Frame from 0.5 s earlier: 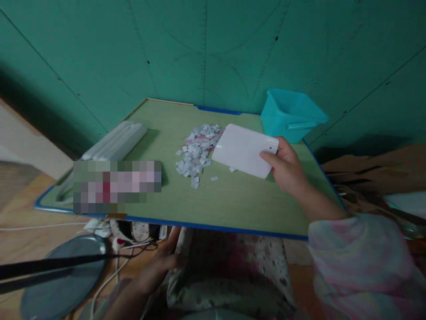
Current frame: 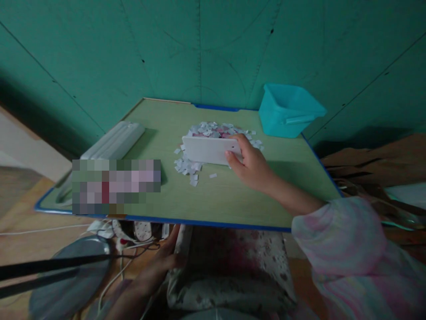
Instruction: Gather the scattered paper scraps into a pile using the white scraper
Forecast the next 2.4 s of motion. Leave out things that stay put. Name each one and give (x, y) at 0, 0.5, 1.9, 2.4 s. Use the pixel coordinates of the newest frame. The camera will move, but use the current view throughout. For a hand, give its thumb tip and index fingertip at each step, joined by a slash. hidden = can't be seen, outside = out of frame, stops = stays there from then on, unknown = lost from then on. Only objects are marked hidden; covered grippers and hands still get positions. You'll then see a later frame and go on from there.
white flat scraper: (212, 150) (223, 151) (235, 151) (245, 148)
pile of paper scraps: (208, 134) (207, 134) (201, 145) (201, 146)
right hand: (226, 155)/(227, 144) (237, 153)/(241, 143) (247, 151)/(250, 143) (257, 146)/(259, 139)

